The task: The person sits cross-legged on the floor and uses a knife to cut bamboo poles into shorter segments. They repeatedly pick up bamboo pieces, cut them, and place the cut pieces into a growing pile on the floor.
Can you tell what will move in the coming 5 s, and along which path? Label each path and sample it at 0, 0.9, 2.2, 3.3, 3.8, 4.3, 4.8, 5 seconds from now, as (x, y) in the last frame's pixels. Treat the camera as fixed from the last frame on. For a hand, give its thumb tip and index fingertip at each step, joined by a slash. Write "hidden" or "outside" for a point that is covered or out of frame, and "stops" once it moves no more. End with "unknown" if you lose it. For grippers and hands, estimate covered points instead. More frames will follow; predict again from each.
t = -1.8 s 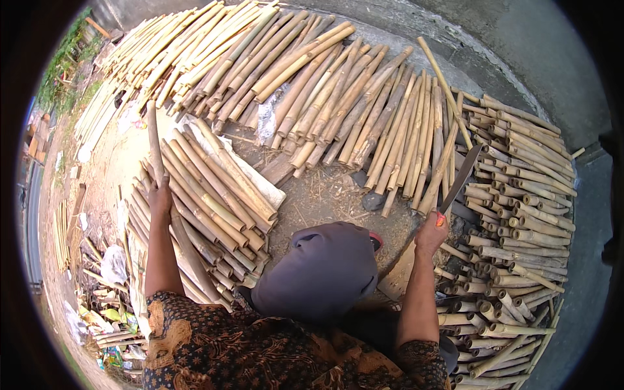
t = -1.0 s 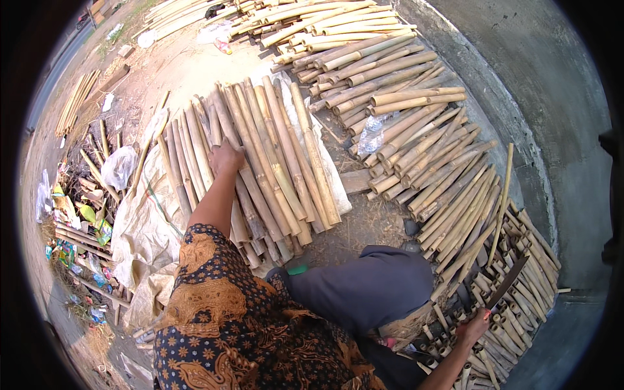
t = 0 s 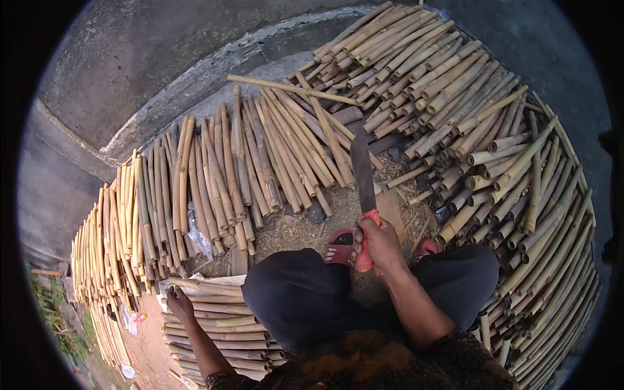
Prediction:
knife with orange handle: (366, 195) (370, 240) hidden (370, 238) (368, 236) (365, 234) (368, 239) (366, 233)
thick tan bamboo pole: hidden (569, 235) (569, 235) (569, 235) (569, 235) (569, 235) (565, 225) (571, 202)
pale whitish bamboo pole: hidden hidden (552, 213) (552, 213) (547, 203) (554, 175) (546, 183) (546, 183)
grey bamboo pole: hidden (556, 212) (537, 142) stops
grey-green bamboo pole: hidden hidden (572, 234) (591, 228) stops
left hand: (177, 285)/(172, 287) (517, 258)/(532, 247) (504, 264)/(496, 259) (516, 214)/(526, 202) (514, 240)/(521, 225) (529, 187)/(539, 180) (525, 224)/(535, 217) (537, 183)/(538, 177)
right hand: (360, 220)/(358, 227) (364, 243)/(364, 237) (348, 235)/(344, 240) (363, 243)/(358, 254) (358, 248)/(354, 252) (353, 242)/(354, 248) (363, 241)/(356, 255) (354, 244)/(352, 254)

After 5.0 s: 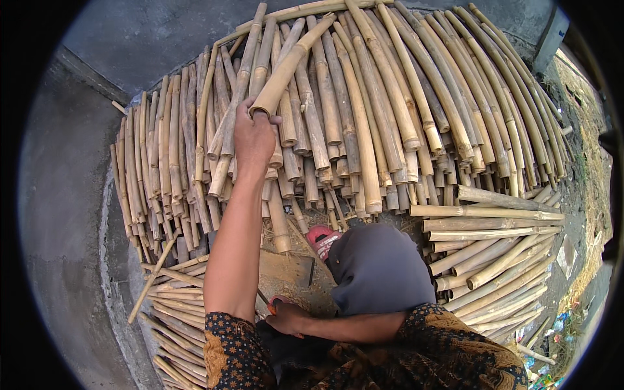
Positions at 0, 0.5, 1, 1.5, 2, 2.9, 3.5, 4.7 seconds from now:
knife with orange handle: (266, 301) (262, 294) (263, 294) (266, 291) (265, 291) (267, 263) (242, 271) (245, 286)
thick tan bamboo pole: (291, 63) (265, 69) (251, 90) (251, 96) (238, 105) (218, 233) (154, 280) (178, 339)
left hand: (261, 110)/(262, 100) (210, 129)/(227, 124) (170, 170)/(180, 161) (225, 172)/(217, 153) (186, 169)/(193, 166) (232, 209)/(209, 197) (161, 252)/(157, 227) (127, 381)/(131, 373)
right hand: (269, 318)/(282, 319) (267, 316)/(283, 321) (267, 317)/(279, 315) (273, 313)/(276, 312) (273, 312)/(279, 315) (273, 282)/(280, 285) (268, 297)/(274, 292) (258, 305)/(264, 300)

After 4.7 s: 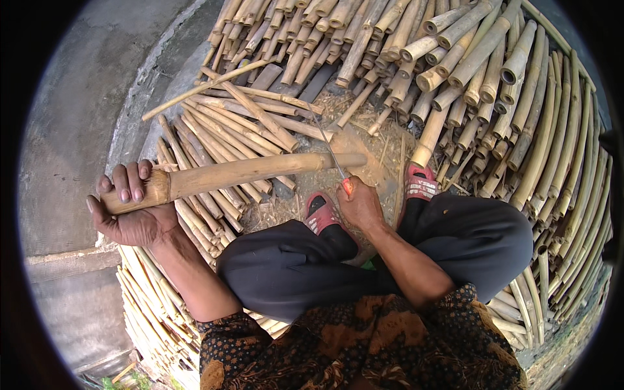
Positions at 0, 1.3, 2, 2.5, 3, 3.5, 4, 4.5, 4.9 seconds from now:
knife with orange handle: (334, 161) (347, 167) (338, 164) (282, 171) (313, 161) (291, 168) (280, 165) (324, 156) (320, 157)
thick tan bamboo pole: (234, 174) (239, 182) (244, 181) (242, 195) (248, 197) (249, 198) (243, 184) (249, 187) (254, 191)
left hand: (89, 203)/(105, 192) (91, 210)/(105, 198) (90, 191)/(104, 195) (73, 228)/(102, 233) (73, 225)/(99, 239) (72, 215)/(98, 235) (72, 210)/(98, 212) (74, 198)/(95, 219) (72, 249)/(98, 225)
right hand: (333, 190)/(340, 189) (339, 195)/(347, 193) (345, 195)/(353, 193) (329, 207)/(337, 199) (333, 204)/(341, 196) (337, 208)/(344, 203) (320, 210)/(326, 203) (333, 195)/(341, 191) (336, 198)/(345, 196)

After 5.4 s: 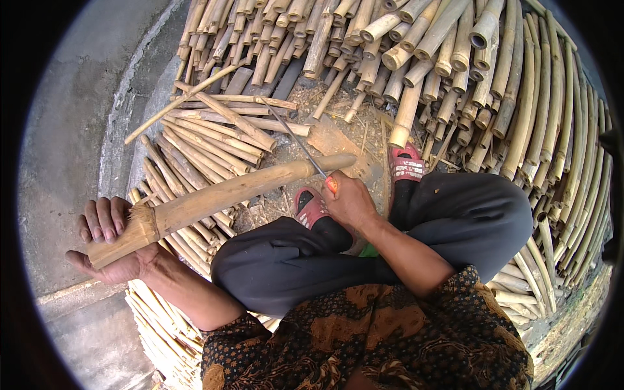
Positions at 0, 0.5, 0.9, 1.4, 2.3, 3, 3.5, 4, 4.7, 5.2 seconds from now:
knife with orange handle: (305, 153) (322, 148) (315, 155) (294, 156) (365, 148) (357, 134) (366, 150) (353, 158) (344, 156) (345, 153)
thick tan bamboo pole: (224, 195) (219, 187) (225, 190) (227, 192) (233, 180) (267, 337) (263, 322) hidden hidden hidden
left hand: (67, 253)/(89, 244) (65, 234)/(88, 240) (67, 226)/(88, 232) (68, 208)/(86, 228) (230, 177)/(224, 177) (235, 344)/(242, 360) (258, 319)/(252, 332) (238, 292)/(237, 302) (447, 109)/(446, 92) (487, 99)/(486, 64)
right hand: (324, 188)/(332, 182) (331, 180)/(339, 182) (326, 187)/(334, 183) (325, 192)/(332, 187) (371, 176)/(380, 181) (374, 169)/(382, 175) (371, 176)/(379, 179) (352, 182)/(361, 181) (339, 177)/(343, 179) (327, 175)/(330, 171)

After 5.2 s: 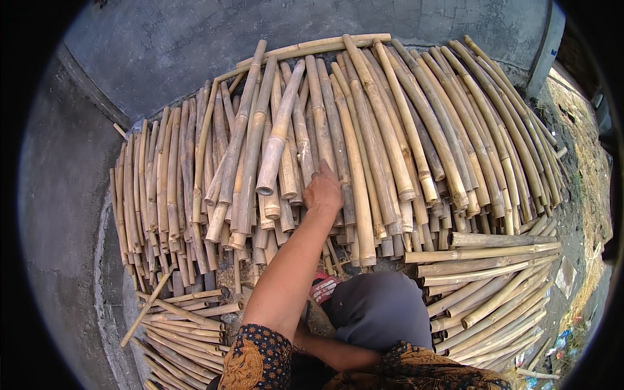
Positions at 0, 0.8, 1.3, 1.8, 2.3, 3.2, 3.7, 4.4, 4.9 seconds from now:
pale whitish bamboo pole: (280, 127) (234, 167) outside hidden hidden hidden hidden hidden hidden
mottled white and tan bamboo pole: (320, 117) (320, 117) (320, 117) (320, 117) (320, 117) (320, 117) (318, 139) stops
left hand: (336, 194)/(317, 164) (219, 294)/(212, 269) outside outside outside (242, 284)/(243, 274) (356, 220)/(345, 221) (287, 190)/(291, 189) (334, 230)/(313, 228)
right hand: (271, 328)/(275, 322) (277, 324)/(284, 322) (283, 323)/(291, 319) (286, 321)/(295, 316) (288, 321)/(296, 315) (281, 323)/(289, 319) (277, 327)/(279, 324) (275, 323)/(277, 320) (278, 328)/(277, 325)

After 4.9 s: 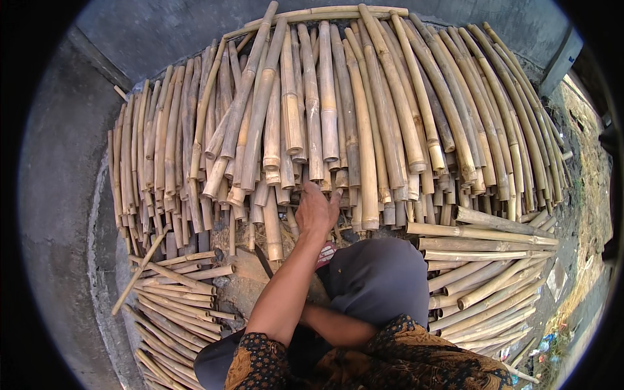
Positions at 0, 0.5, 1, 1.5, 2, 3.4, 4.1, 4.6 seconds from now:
knife with orange handle: (264, 263) hidden hidden hidden hidden (251, 281) (259, 281) (275, 275)
mottled white and tan bamboo pole: (328, 93) (328, 85) (323, 138) (281, 155) (155, 253) (150, 312) (151, 319) (153, 321)
left hand: (336, 192)/(314, 189) (344, 159)/(326, 149) (306, 191)/(326, 190) (293, 218)/(300, 212) (149, 233)/(150, 231) (98, 302)/(101, 306) (103, 310)/(106, 314) (103, 315)/(105, 318)
right hand: (270, 294)/(270, 292) (259, 295)/(263, 286) (268, 289)/(280, 285) (266, 289)/(277, 283) (283, 280)/(289, 278) (269, 293)/(277, 289) (273, 294)/(286, 296) (286, 291)/(298, 292)

